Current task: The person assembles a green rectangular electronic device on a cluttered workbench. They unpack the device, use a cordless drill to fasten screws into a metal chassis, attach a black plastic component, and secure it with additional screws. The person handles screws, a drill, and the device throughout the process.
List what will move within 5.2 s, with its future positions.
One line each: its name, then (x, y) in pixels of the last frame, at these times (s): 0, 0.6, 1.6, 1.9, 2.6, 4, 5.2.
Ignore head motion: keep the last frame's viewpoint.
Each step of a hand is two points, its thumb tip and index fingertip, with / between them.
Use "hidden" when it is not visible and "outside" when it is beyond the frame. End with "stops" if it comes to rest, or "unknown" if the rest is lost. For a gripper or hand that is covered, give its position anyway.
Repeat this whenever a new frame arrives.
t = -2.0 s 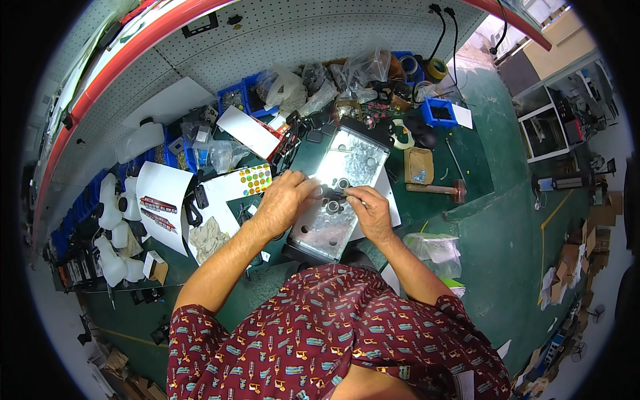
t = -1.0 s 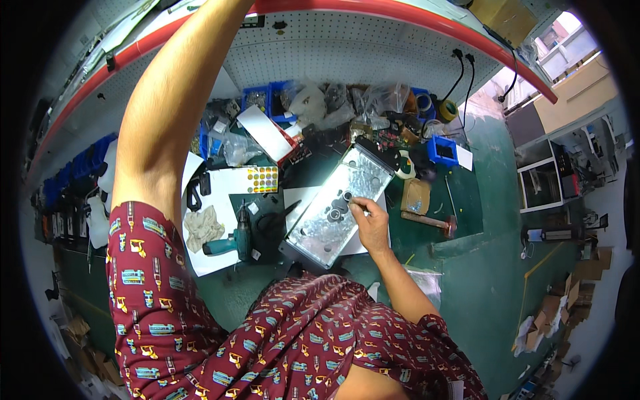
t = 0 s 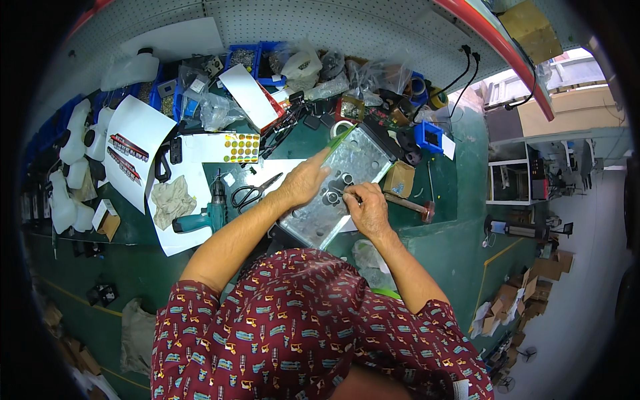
left hand: (327, 168)/(325, 148) (327, 170)/(324, 148) (326, 169)/(326, 146) (325, 170)/(326, 146) (326, 169)/(324, 146) (325, 173)/(325, 149) (255, 204)/(262, 201)
right hand: (348, 197)/(348, 193) (346, 197)/(346, 193) (343, 196)/(344, 190) (349, 198)/(349, 189) (342, 197)/(344, 195) (339, 196)/(340, 196) (403, 221)/(407, 219)

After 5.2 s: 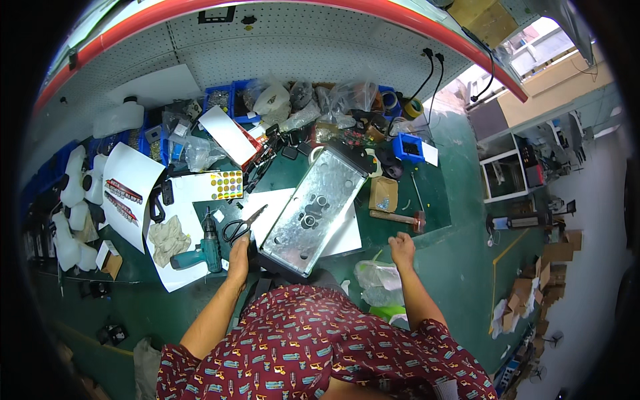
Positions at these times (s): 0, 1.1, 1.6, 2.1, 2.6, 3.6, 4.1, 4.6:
green rectangular device with metal base: (313, 212) (336, 225) (334, 229) (325, 222) (311, 210) (321, 221) stops
left hand: (243, 237)/(251, 233) (289, 247)/(309, 234) (279, 255)/(302, 243) (246, 223)/(264, 219) (234, 209)/(250, 209) (234, 271)/(240, 274) (190, 243)/(193, 244) (158, 206)/(149, 202)
right hand: (393, 235)/(398, 233) (351, 140)/(347, 158) (362, 176)/(364, 183) (377, 181)/(370, 190) (363, 190)/(354, 185) (358, 245)/(361, 254) (345, 256)/(349, 264) (332, 291)/(335, 299)

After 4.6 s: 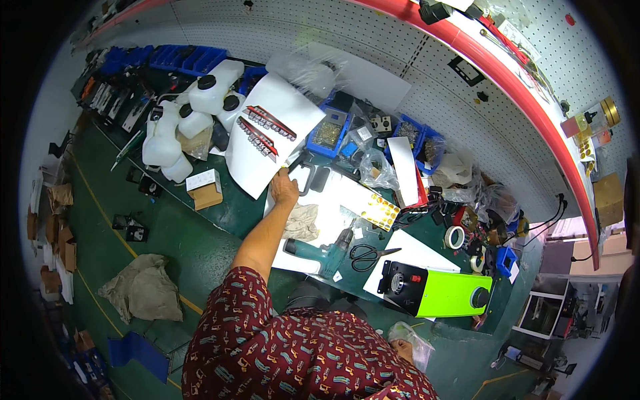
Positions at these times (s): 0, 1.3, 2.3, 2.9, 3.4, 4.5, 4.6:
black plastic loop handle: (300, 180) (352, 192) (411, 264) (424, 286) (437, 298) stops
black plastic handle mounting plate: (320, 179) (359, 197) (424, 277) (423, 289) (439, 305) hidden hidden
left hand: (294, 180)/(287, 170) (352, 202)/(344, 200) (395, 244)/(397, 241) (411, 268)/(415, 242) (422, 280)/(427, 250) (427, 278)/(441, 249) (426, 278)/(441, 250)
right hand: (391, 339)/(389, 346) (389, 281)/(393, 278) (421, 262)/(418, 248) (421, 271)/(418, 253) (439, 288)/(431, 259) (444, 264)/(424, 255) (443, 264)/(422, 256)

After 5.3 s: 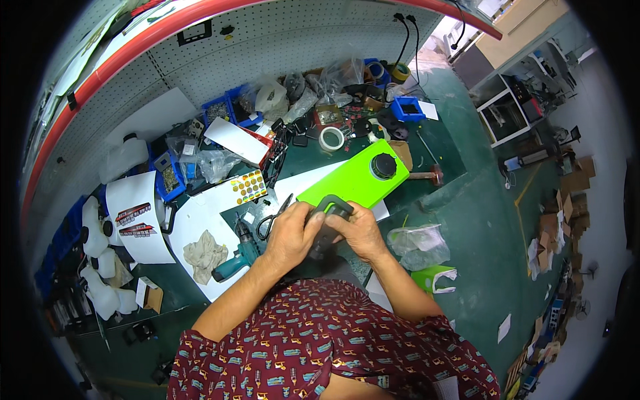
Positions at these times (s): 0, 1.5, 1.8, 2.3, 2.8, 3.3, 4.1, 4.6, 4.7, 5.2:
black plastic loop handle: (332, 208) (373, 202) (369, 207) (374, 207) (367, 196) (362, 198) (354, 200) (384, 205) stops
black plastic handle mounting plate: (326, 226) (370, 195) (367, 199) (367, 203) hidden hidden (348, 199) (379, 204) stops
white sheet with red logo stickers: (138, 218) (138, 218) (138, 218) (138, 218) (86, 233) (105, 235) (121, 254) stops
left hand: (320, 215)/(313, 211) (369, 242)/(374, 199) (363, 239)/(373, 202) (153, 195)/(164, 193) (89, 241)/(97, 230) (107, 241)/(113, 229) (138, 200)/(138, 197) (164, 175)/(167, 172) (167, 176)/(170, 172) (175, 175)/(179, 172)
right hand: (327, 216)/(325, 209) (392, 197)/(385, 185) (388, 199)/(386, 181) (389, 198)/(392, 185) (389, 192)/(394, 183) (406, 188)/(409, 176) (382, 189)/(388, 178) (406, 194)/(410, 184) stops

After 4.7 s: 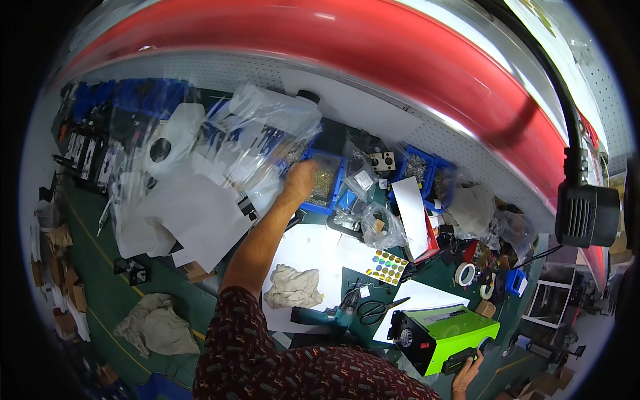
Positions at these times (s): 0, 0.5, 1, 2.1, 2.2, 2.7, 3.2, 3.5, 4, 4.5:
teal cordless drill: (333, 315) (333, 315) (333, 315) (333, 315) (333, 315) (333, 315) (327, 302) (353, 348) outside outside
left hand: (311, 170)/(316, 167) (318, 175)/(324, 175) (306, 186)/(314, 185) (318, 188)/(319, 189) (336, 214)/(335, 215) (364, 335)/(369, 325) (304, 309)/(318, 292) (342, 354)/(349, 342) outside/(413, 395) outside/(414, 398)
right hand: (472, 357)/(477, 351) (470, 359)/(475, 352) (472, 357)/(477, 350) (473, 360)/(478, 352) (484, 361)/(487, 355) (387, 344)/(380, 341) (457, 367)/(455, 360) (464, 365)/(460, 362) (469, 374)/(466, 372) (470, 381)/(464, 378)

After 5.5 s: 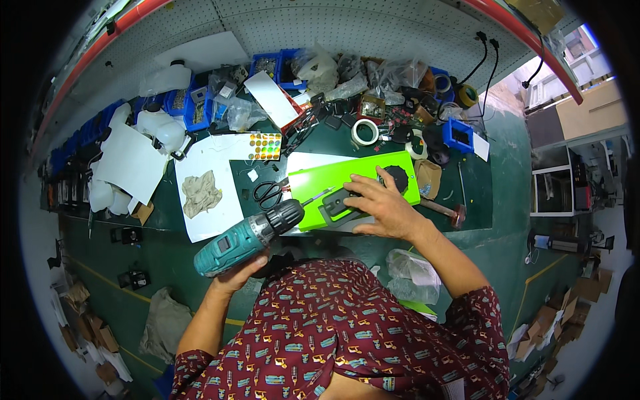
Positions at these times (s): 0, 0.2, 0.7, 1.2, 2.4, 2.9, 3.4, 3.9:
teal cordless drill: (246, 240) (244, 240) (243, 234) (255, 225) (227, 239) (241, 256) (256, 251) (257, 249)
black plastic handle mounting plate: (338, 202) (344, 206) (337, 198) (334, 196) (351, 189) (340, 193) stops
small metal screw: (330, 189) (321, 189) (317, 195) (326, 200) hidden hidden hidden hidden
left hand: (265, 261)/(262, 237) (263, 260)/(258, 240) (258, 255)/(253, 241) (267, 247)/(264, 231) (245, 257)/(239, 245) (258, 276)/(253, 265) (274, 274)/(270, 260) (273, 273)/(267, 259)
right hand: (357, 225)/(350, 205) (365, 225)/(361, 215) (356, 218)/(352, 208) (352, 220)/(348, 208) (321, 222)/(318, 217) (341, 217)/(340, 211) (348, 220)/(341, 215) (348, 219)/(340, 214)

